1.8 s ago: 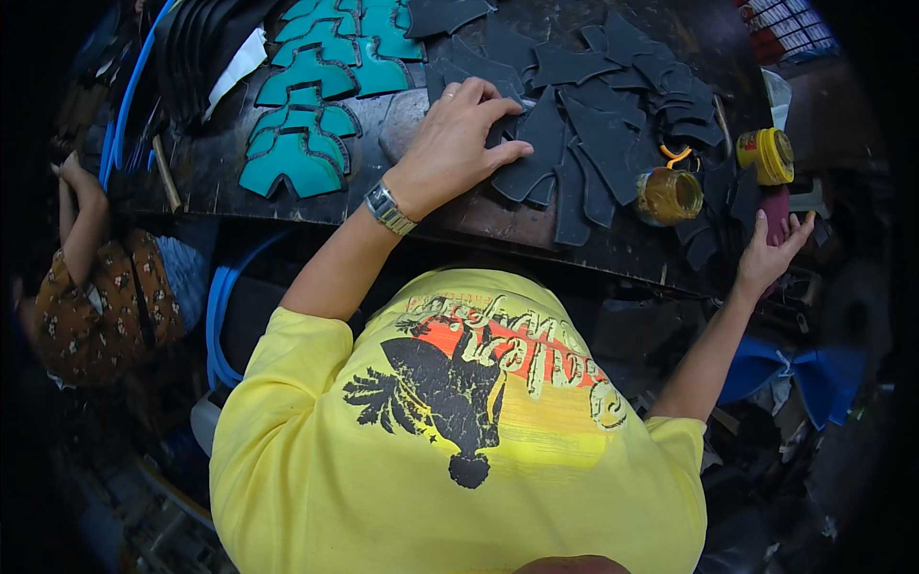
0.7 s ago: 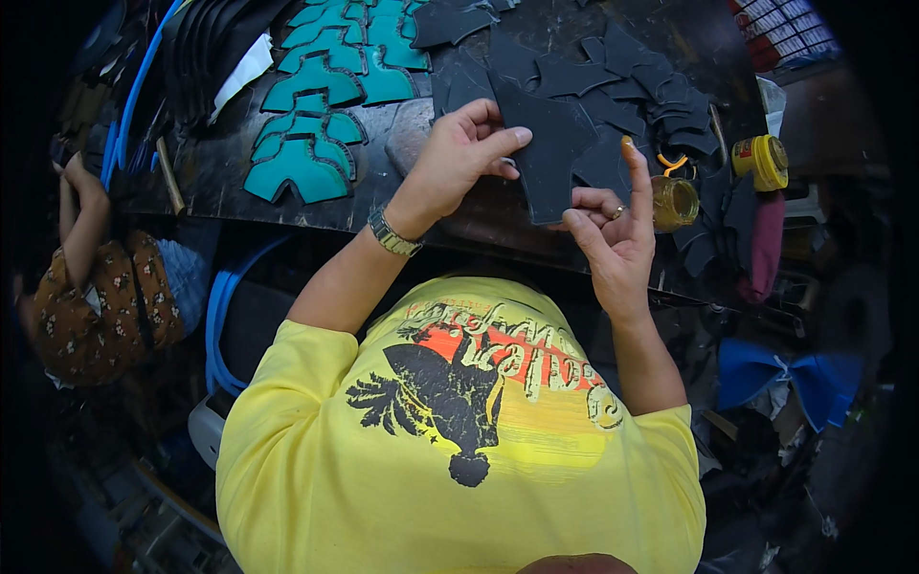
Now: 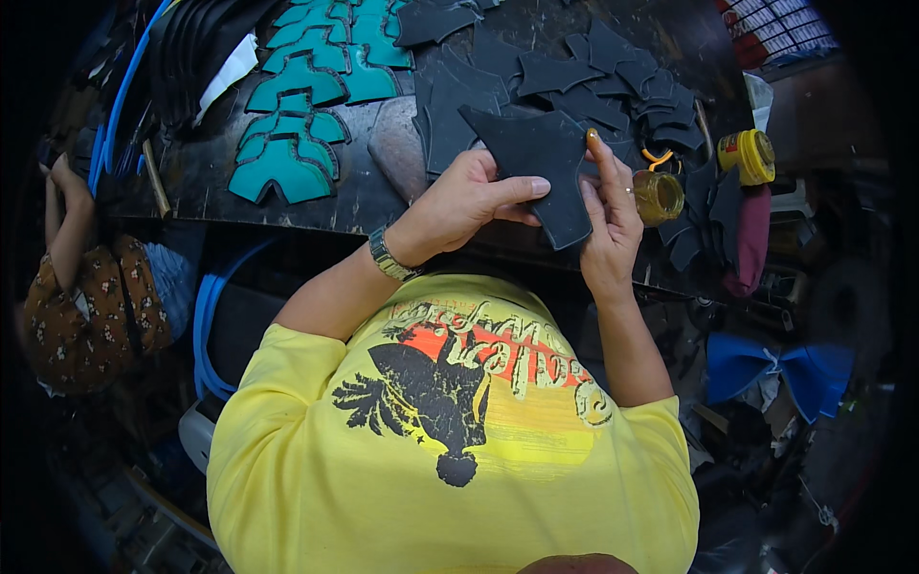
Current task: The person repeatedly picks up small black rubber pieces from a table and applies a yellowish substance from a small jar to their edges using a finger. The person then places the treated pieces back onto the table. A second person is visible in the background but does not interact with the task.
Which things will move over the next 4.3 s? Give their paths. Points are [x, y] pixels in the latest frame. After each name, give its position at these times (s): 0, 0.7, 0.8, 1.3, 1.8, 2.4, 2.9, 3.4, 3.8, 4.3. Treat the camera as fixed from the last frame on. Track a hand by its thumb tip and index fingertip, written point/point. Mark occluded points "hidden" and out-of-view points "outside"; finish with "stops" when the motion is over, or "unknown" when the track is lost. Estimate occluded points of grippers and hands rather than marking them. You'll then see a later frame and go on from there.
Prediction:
black rubber piece: [537, 155] [530, 143] [529, 141] [519, 126] [507, 121] [528, 121] [563, 140] outside [414, 20] [412, 28]
left hand: [542, 182]/[553, 174] [532, 166]/[543, 164] [528, 163]/[542, 166] [527, 145]/[538, 148] [524, 139]/[534, 146] [518, 134]/[547, 147] [508, 144]/[506, 137] outside [382, 28]/[379, 30] [450, 82]/[436, 57]
right hand: [585, 186]/[589, 139] [580, 207]/[569, 178] [581, 217]/[571, 193] [592, 222]/[586, 187] [560, 240]/[544, 215] [560, 214]/[630, 149] [596, 189]/[667, 136] [673, 234]/[729, 198] [643, 228]/[693, 181] [696, 241]/[703, 200]

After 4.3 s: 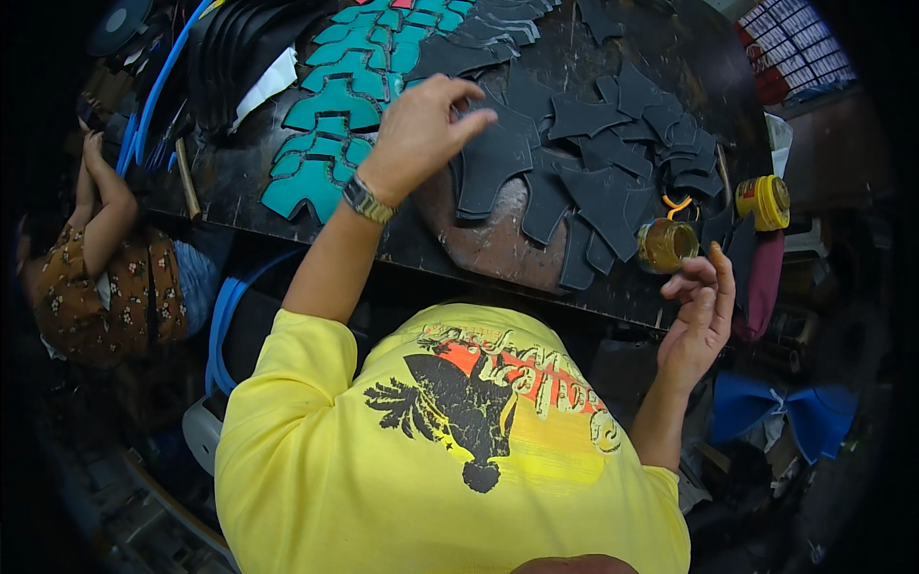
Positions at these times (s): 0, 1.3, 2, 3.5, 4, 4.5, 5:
black rubber piece: [495, 155] [557, 170] [743, 248] stops
black rubber piece: hidden hidden [497, 143] [543, 225] [537, 213] [530, 197] [529, 193]
left hand: [483, 120]/[471, 93] [537, 171]/[535, 158] [494, 150]/[482, 101] [548, 238]/[567, 239] [539, 231]/[559, 238] [537, 210]/[556, 225] [540, 208]/[557, 221]
right hand: [704, 289]/[715, 249] [687, 301]/[719, 271] [753, 265]/[801, 260] [599, 241]/[594, 208] [579, 254]/[573, 230] [586, 295]/[576, 279] [598, 275]/[584, 252]

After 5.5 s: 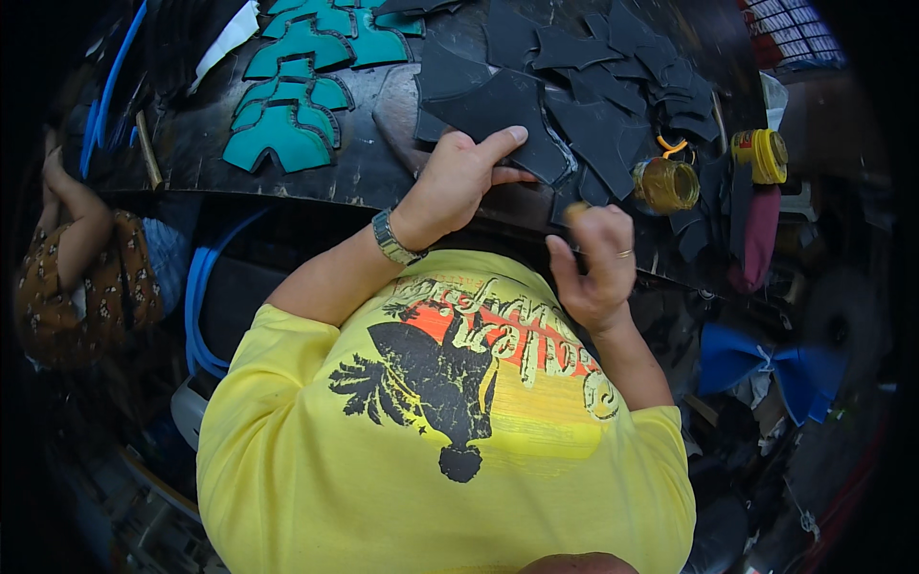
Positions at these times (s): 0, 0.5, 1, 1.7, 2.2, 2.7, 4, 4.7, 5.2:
black rubber piece: [503, 112] [536, 140] outside outside [411, 0] stops
black rubber piece: [448, 75] [448, 75] [448, 75] [448, 75] [448, 75] [451, 80] [583, 151] [571, 149] [569, 123]
left hand: [520, 131]/[538, 144] [520, 138]/[524, 123] [368, 12]/[363, 4] outside [381, 5]/outside [458, 110]/[417, 55] [571, 178]/[584, 171] [562, 172]/[576, 169] [571, 152]/[582, 143]
right hand: [554, 241]/[570, 208] [566, 182]/[629, 107] [577, 178]/[630, 118] [599, 228]/[641, 168] [594, 233]/[628, 170] [725, 230]/[703, 197] [642, 217]/[646, 170] [602, 234]/[597, 205] [628, 230]/[624, 192]

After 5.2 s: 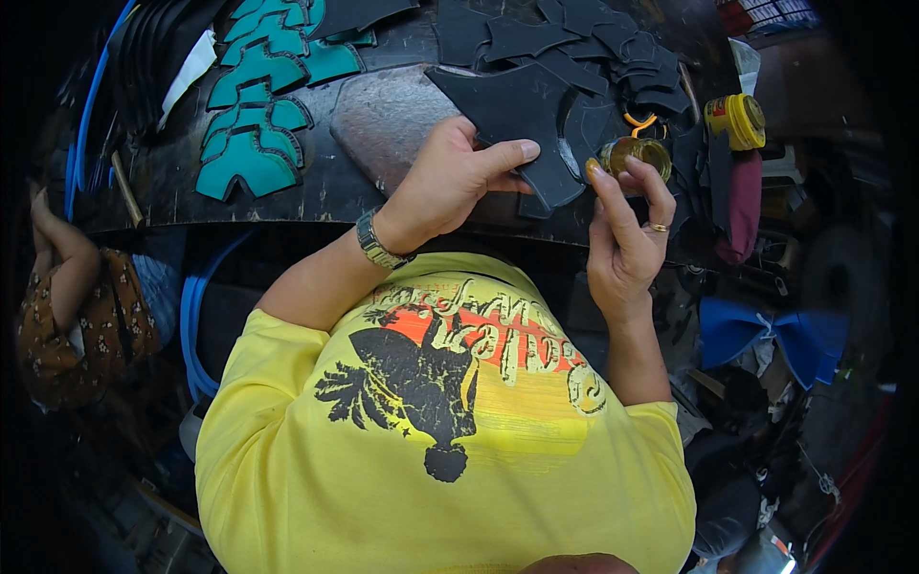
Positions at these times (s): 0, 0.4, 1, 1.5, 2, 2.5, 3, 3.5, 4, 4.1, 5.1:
black rubber piece: [514, 112] [507, 109] [493, 100] [523, 170] [342, 19] [343, 37] stops
black rubber piece: [462, 32] [462, 32] [462, 32] [462, 32] [462, 32] [462, 32] [472, 29] [495, 14] [518, 189] [512, 193] [514, 185]
left hand: [529, 141]/[540, 131] [525, 138]/[534, 126] [514, 131]/[521, 124] [486, 161]/[488, 138] [314, 39]/[307, 33] [357, 30]/[335, 3] [464, 53]/[457, 16] [461, 33]/outside [534, 167]/[539, 85] [524, 168]/[526, 99] [491, 135]/[525, 134]
right hand: [600, 213]/[588, 175] [591, 206]/[563, 183] [568, 225]/[575, 196] [556, 203]/[585, 102] [546, 191]/[604, 103] [588, 187]/[630, 123] [684, 194]/[672, 165] [699, 190]/[705, 152] [544, 194]/[610, 100] [540, 191]/[600, 102] [564, 166]/[597, 99]

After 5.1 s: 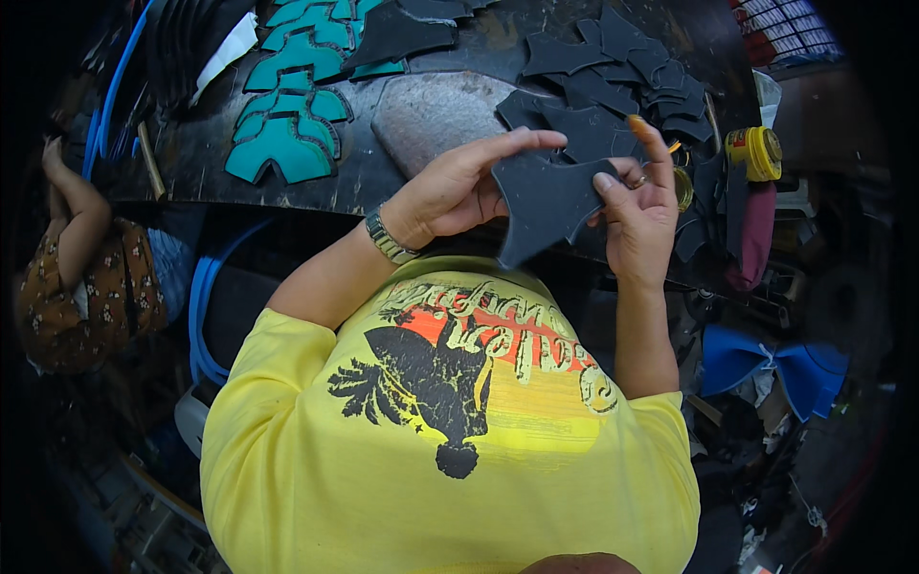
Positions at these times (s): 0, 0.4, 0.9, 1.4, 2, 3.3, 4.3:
black rubber piece: [546, 198] [546, 150] [523, 172] [519, 165] [510, 143] [534, 165] [388, 57]
left hand: [529, 148]/[559, 150] [542, 217]/[562, 167] [535, 194]/[541, 192] [532, 182]/[543, 181] [522, 159]/[541, 167] [510, 174]/[508, 143] [370, 44]/[330, 15]
right hand: [594, 184]/[630, 124] [597, 181]/[655, 141] [584, 183]/[576, 140] [568, 193]/[558, 156] [589, 236]/[587, 225] [565, 208]/[619, 130] [583, 221]/[633, 153]

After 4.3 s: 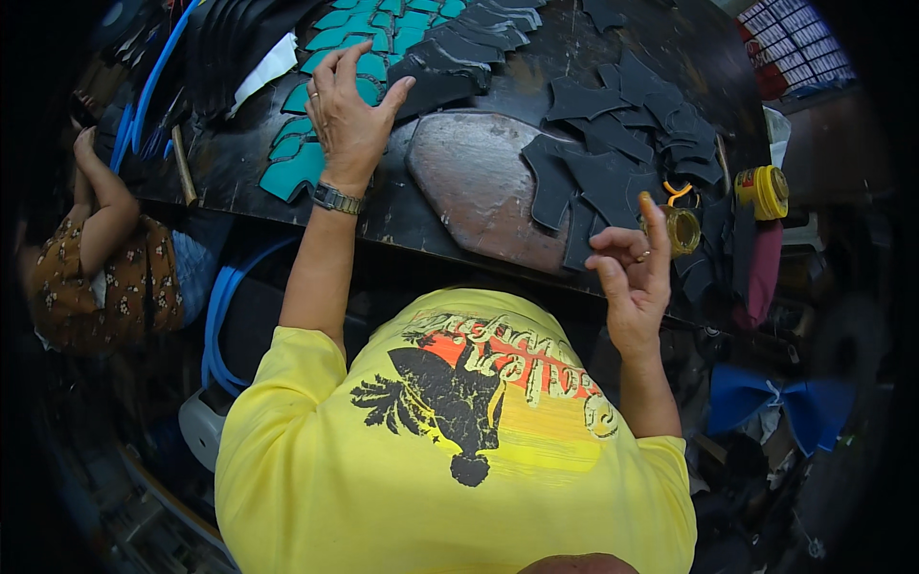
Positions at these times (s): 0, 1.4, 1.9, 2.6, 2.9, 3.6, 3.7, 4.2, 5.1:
black rubber piece: [582, 100] [570, 118] [602, 242] [570, 219] [563, 214] [556, 185] [556, 184] [552, 177] [537, 175]
left hand: [406, 80]/[370, 47] [519, 112]/[521, 98] [570, 222]/[577, 212] [573, 234]/[587, 223] [568, 226]/[584, 222] [563, 200]/[577, 210] [563, 199]/[578, 213] [561, 190]/[576, 200] [552, 196]/[559, 206]
right hand: [596, 261]/[645, 198] [694, 249]/[699, 232] [636, 285]/[689, 229] [614, 250]/[619, 211] [601, 253]/[600, 223] [620, 283]/[617, 258] [618, 275]/[612, 246] [596, 277]/[575, 263] [595, 304]/[628, 275]

